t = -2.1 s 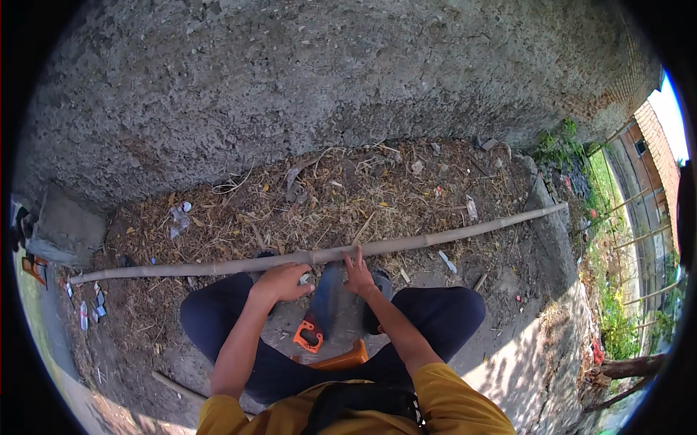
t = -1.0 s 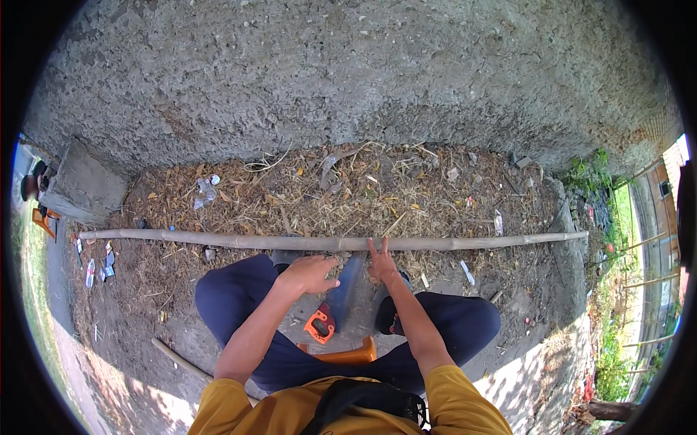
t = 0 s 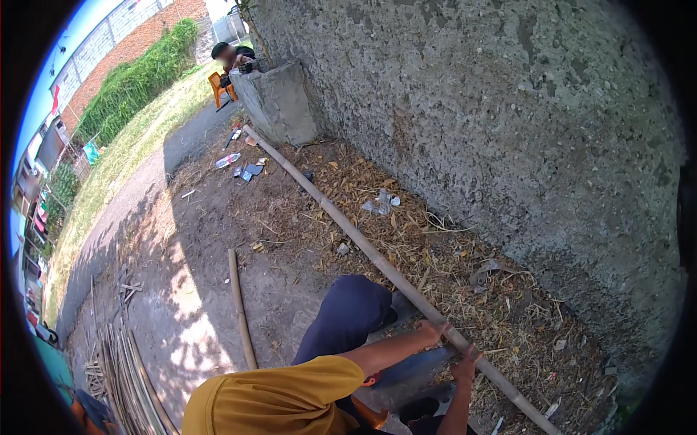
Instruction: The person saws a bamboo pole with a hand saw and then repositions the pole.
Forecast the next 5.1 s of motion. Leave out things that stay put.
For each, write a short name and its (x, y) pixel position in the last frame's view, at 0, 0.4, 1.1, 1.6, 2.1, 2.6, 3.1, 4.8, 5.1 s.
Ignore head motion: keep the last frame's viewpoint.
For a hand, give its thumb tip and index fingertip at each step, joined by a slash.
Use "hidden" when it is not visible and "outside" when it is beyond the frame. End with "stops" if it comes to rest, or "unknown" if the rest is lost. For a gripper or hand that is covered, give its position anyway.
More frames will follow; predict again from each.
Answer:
left hand: (429, 342)/(448, 318) (427, 345)/(448, 318) (421, 337)/(443, 315) (427, 332)/(446, 318) (423, 340)/(451, 327) (425, 329)/(453, 324) (427, 328)/(454, 324) (367, 361)/(367, 355) (363, 365)/(360, 353)
right hand: (451, 363)/(476, 338) (456, 363)/(478, 339) (440, 371)/(459, 359) (433, 354)/(456, 332) (425, 363)/(439, 356) (367, 373)/(371, 361) (354, 380)/(359, 375) (398, 380)/(401, 377) (385, 373)/(390, 368)

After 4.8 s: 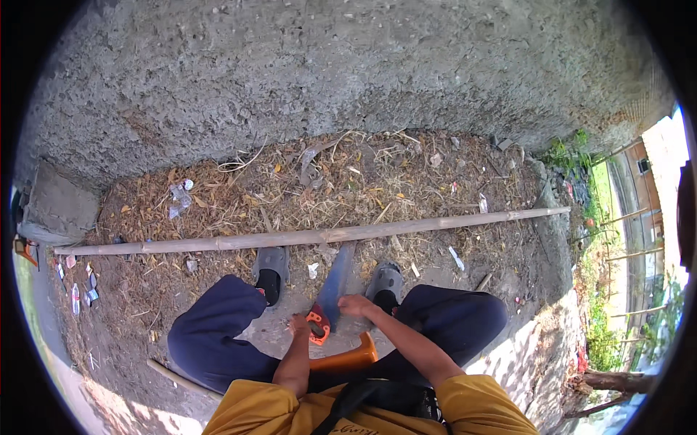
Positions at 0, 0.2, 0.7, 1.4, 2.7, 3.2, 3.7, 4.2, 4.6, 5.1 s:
hand saw with orange handle: (330, 296) (329, 294) (338, 287) (364, 291) (405, 317) (374, 315) (361, 326) (411, 280) (458, 223) (445, 216)
left hand: (310, 315)/(306, 311) (312, 320)/(300, 315) (320, 314)/(309, 303) (345, 290)/(329, 295) (326, 288)/(314, 276) (334, 304)/(325, 295) (333, 303)/(325, 295) (323, 251)/(321, 258) (275, 227)/(278, 233) (252, 228)/(255, 229)
right hand: (345, 306)/(344, 301) (330, 313)/(328, 305) (331, 309)/(330, 300) (338, 301)/(349, 281) (421, 313)/(426, 293) (391, 312)/(395, 298) (383, 319)/(387, 301) (444, 284)/(450, 266) (481, 261)/(490, 248) (471, 262)/(479, 246)

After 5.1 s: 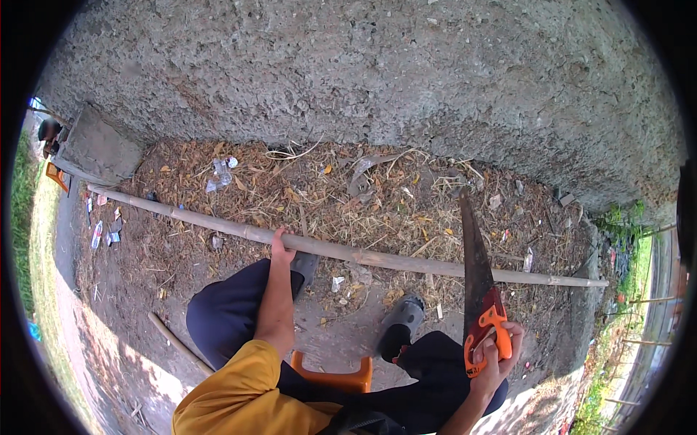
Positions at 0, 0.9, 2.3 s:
hand saw with orange handle: (480, 288) (417, 314) (404, 319)
long bamboo pole: (351, 254) (352, 281) (427, 279)
left hand: (281, 223)/(283, 225) (353, 282)/(359, 251) (339, 256)/(353, 231)
right hand: (491, 337)/(505, 322) (416, 350)/(423, 344) (393, 347)/(392, 344)

